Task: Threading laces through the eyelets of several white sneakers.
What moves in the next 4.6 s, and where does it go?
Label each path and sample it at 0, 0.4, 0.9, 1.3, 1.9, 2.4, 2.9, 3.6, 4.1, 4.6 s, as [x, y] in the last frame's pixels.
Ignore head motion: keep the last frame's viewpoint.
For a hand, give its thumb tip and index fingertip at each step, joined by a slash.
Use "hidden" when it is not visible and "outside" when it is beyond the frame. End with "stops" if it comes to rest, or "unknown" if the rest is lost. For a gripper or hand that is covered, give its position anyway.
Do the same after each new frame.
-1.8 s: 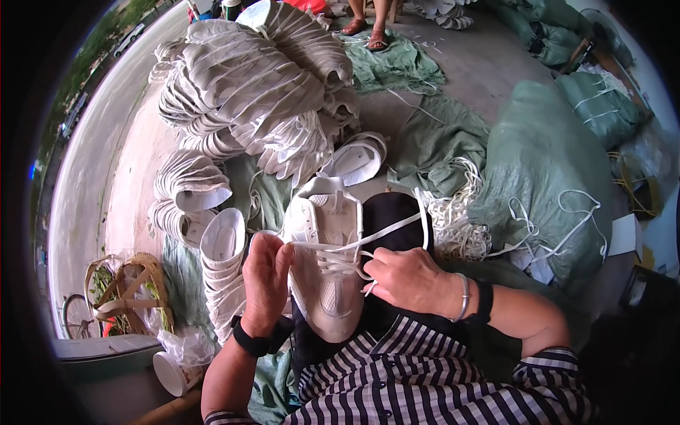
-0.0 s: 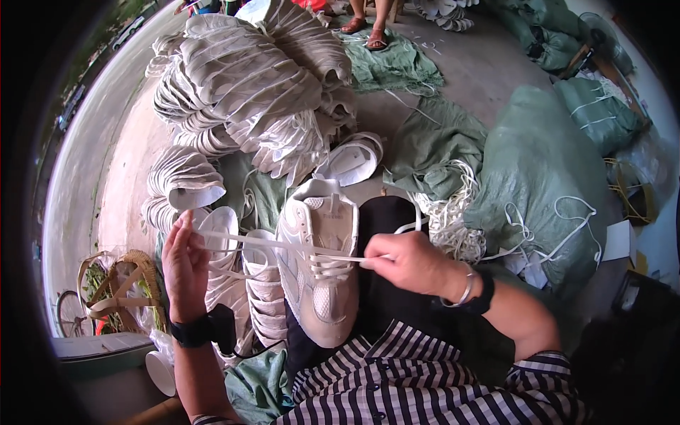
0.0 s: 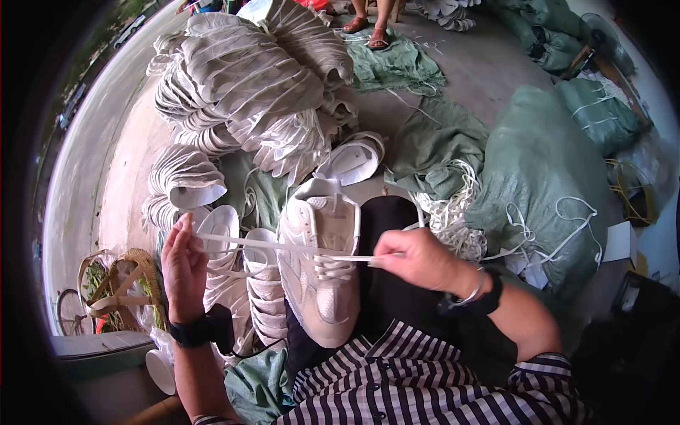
white shoelace: [324, 255] [328, 257] [338, 259] [330, 261] [337, 260] [335, 264] [324, 266] [325, 267] [345, 260] [329, 268]
left hand: [189, 226]/[193, 215] [223, 252]/[226, 234] [288, 246]/[297, 253] [297, 258]/[301, 267] [308, 247]/[301, 250] [303, 261]/[314, 240] [313, 257]/[309, 240] [321, 225]/[322, 225] [317, 250]/[318, 248] [308, 239]/[310, 233]
right hand: [378, 258]/[380, 257] [427, 209]/[426, 213] [370, 250]/[376, 248] [371, 256]/[373, 251] [372, 250]/[367, 246] [361, 252]/[362, 246] [354, 247]/[354, 240] [357, 244]/[353, 237] [373, 212]/[366, 213] [350, 263]/[341, 259]

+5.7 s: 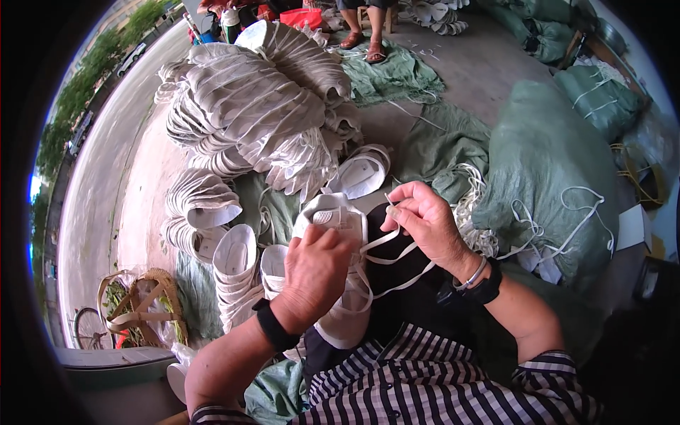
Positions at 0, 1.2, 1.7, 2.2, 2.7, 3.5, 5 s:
white shoelace: [368, 255] [341, 275] [343, 277] [351, 283] [350, 272] [344, 262] [349, 260]
left hand: [341, 260]/[350, 246] [326, 250]/[327, 239] [330, 253]/[331, 241] [344, 262]/[342, 251] [330, 247]/[332, 242] [330, 267]/[336, 283] [304, 270]/[303, 250]
right hand: [392, 210]/[387, 198] [357, 245]/[359, 243] [350, 247]/[349, 244] [357, 247]/[353, 244] [365, 248]/[362, 244] [362, 262]/[370, 258] [479, 205]/[474, 206]

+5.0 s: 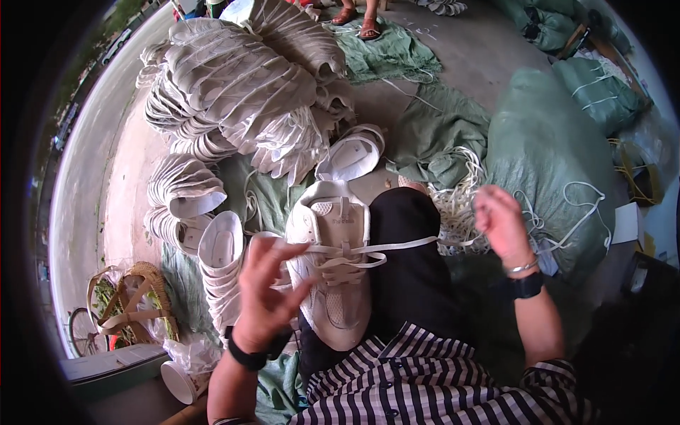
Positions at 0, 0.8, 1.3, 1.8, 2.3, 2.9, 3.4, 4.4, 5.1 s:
left hand: [298, 273]/[296, 251] [316, 247]/[303, 245] [303, 265]/[291, 261] [307, 266]/[298, 258] [209, 222]/[214, 223] [324, 260]/[324, 252] [312, 251]/[311, 241] [327, 255]/[326, 247] [265, 237]/[270, 234]
right hand: [486, 199]/[481, 199] [385, 255]/[378, 242] [402, 255]/[399, 243] [379, 263]/[376, 260] [379, 254]/[372, 248] [358, 246]/[359, 242] [400, 269]/[408, 277] [373, 281]/[378, 276] [387, 251]/[388, 251]

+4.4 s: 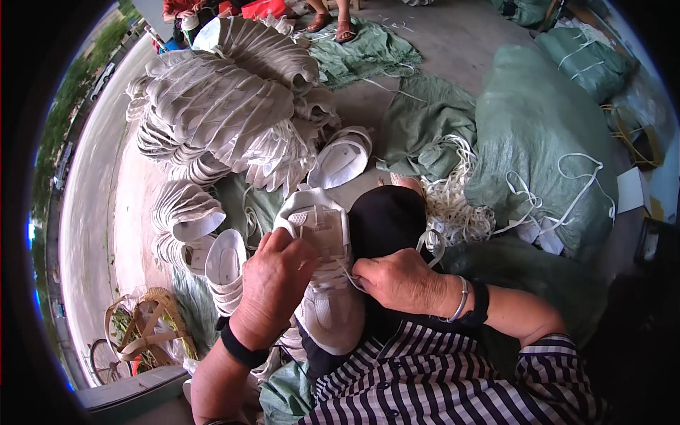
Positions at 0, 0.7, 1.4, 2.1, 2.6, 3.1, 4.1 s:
white sneaker: [324, 272] [323, 270] [319, 273] [319, 269] [311, 261] [296, 256] [308, 257]
white shoelace: [334, 270] [327, 263] [326, 263] [327, 261] [320, 254] [305, 246] [321, 227]
left hand: [312, 262]/[310, 254] [253, 251]/[259, 247] [293, 269]/[292, 278] [293, 260]/[288, 264] [291, 253]/[294, 265] [278, 242]/[275, 223] [312, 248]/[315, 235]
right hand: [362, 282]/[366, 277] [372, 251]/[373, 251] [366, 249]/[365, 248] [362, 250]/[365, 245] [354, 239]/[351, 234] [338, 226]/[330, 221] [321, 165]/[315, 179]

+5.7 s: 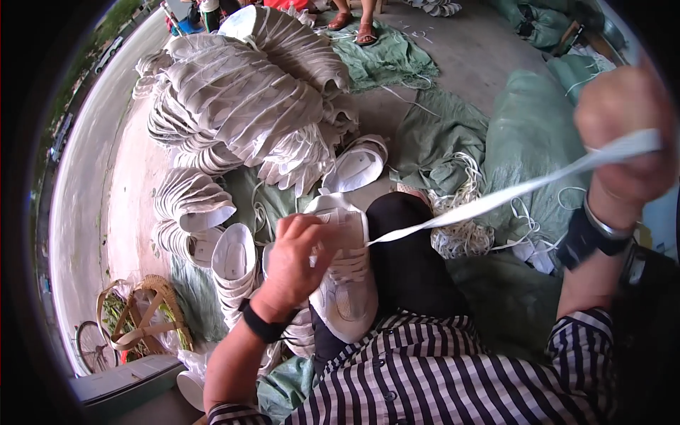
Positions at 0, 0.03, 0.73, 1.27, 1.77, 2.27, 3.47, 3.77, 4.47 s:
white shoelace: [374, 242] [371, 243] [341, 271] [345, 256] [354, 236] [397, 209] [340, 253] stops
left hand: [343, 254]/[344, 234] [332, 255]/[334, 236] [306, 261]/[300, 245] [329, 259]/[322, 255] [311, 261]/[309, 254] [360, 222]/[368, 224] [286, 252]/[288, 243] [301, 267]/[304, 266] [304, 259]/[308, 264]
right hand: [606, 121]/[584, 88] [576, 113]/[557, 93] [325, 247]/[323, 246] [363, 256]/[368, 271] [576, 95]/[582, 103] unknown

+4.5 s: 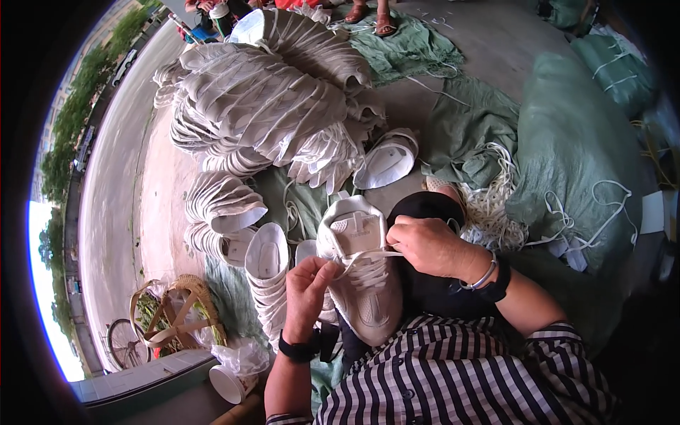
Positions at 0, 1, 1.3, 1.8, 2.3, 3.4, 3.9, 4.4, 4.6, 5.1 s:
white shoelace: [363, 260] [366, 263] [366, 258] [360, 279] [364, 247] stops
left hand: [332, 264]/[336, 268] [328, 267]/[335, 250] [326, 262]/[329, 253] [319, 266]/[321, 258] [335, 277]/[331, 253] [364, 285]/[356, 258] [310, 228]/[324, 235] [224, 248]/[234, 244] [221, 257]/[227, 251] [260, 248]/[271, 236]
right hand: [395, 244]/[395, 242] [395, 243]/[393, 240] [355, 221]/[361, 218] [341, 256]/[339, 255] [434, 117]/[432, 121] [400, 125]/[368, 143] [378, 162]/[333, 151] [409, 167]/[410, 170] [423, 192]/[426, 195] [412, 210]/[415, 209]

